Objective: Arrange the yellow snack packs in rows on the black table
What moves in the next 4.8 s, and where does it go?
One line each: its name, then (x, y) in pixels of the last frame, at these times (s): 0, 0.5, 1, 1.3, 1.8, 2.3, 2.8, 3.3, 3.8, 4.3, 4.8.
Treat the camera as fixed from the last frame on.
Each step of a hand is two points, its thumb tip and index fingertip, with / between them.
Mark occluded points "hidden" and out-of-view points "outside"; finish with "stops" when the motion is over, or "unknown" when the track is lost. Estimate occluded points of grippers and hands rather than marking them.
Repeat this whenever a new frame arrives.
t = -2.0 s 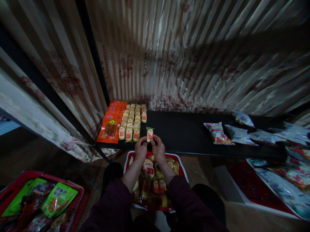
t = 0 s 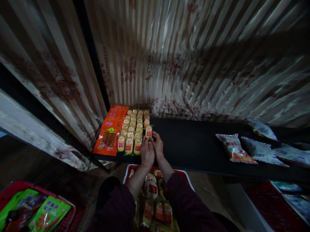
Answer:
left hand: (150, 143)/(151, 138) (149, 141)/(150, 136) (149, 140)/(150, 136) (148, 140)/(149, 136) (148, 140)/(149, 136) (149, 140)/(150, 136) (149, 141)/(150, 137) (150, 144)/(151, 139) (150, 150)/(153, 146) (150, 159)/(152, 154) (150, 167)/(152, 163)
right hand: (150, 137)/(151, 132) (149, 137)/(150, 131) (149, 137)/(149, 132) (149, 137)/(149, 132) (150, 138)/(150, 133) (150, 137)/(149, 133) (150, 137)/(150, 133) (152, 140)/(150, 136) (152, 147)/(150, 142) (152, 155)/(149, 149) (152, 165)/(148, 157)

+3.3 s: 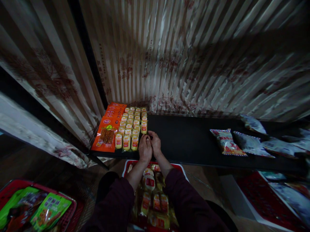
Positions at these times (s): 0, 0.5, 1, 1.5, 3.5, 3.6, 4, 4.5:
left hand: (147, 139)/(149, 135) (147, 145)/(150, 142) (147, 153)/(149, 149) (147, 162)/(149, 157) (146, 178)/(147, 182) unknown
right hand: (149, 136)/(147, 132) (150, 143)/(147, 138) (149, 150)/(146, 145) (149, 159)/(146, 152) (149, 191)/(147, 185) unknown

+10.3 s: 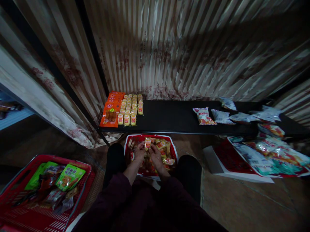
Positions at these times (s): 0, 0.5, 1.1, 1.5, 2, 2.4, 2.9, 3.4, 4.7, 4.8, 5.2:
yellow snack pack with red label: (148, 144) (148, 140) (147, 130) (146, 123) (144, 118) (144, 115) (143, 113) stops
left hand: (147, 149)/(145, 143) (146, 145)/(146, 140) (145, 136)/(145, 132) (144, 130)/(145, 126) (142, 127)/(144, 121) (143, 124)/(144, 119) (143, 121)/(144, 117) stops

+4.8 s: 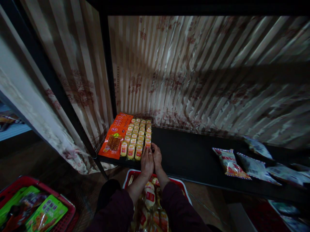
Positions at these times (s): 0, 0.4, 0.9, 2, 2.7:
left hand: (150, 152)/(149, 148) (150, 153)/(149, 148) (151, 157)/(152, 152) (151, 171)/(152, 165) (151, 188)/(153, 180)
right hand: (150, 149)/(150, 144) (150, 149)/(150, 144) (152, 153)/(152, 148) (152, 167)/(149, 161) (152, 183)/(148, 175)

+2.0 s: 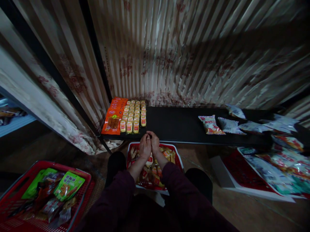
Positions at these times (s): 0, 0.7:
left hand: (148, 138)/(148, 134) (149, 150)/(150, 145)
right hand: (149, 136)/(146, 133) (150, 147)/(146, 143)

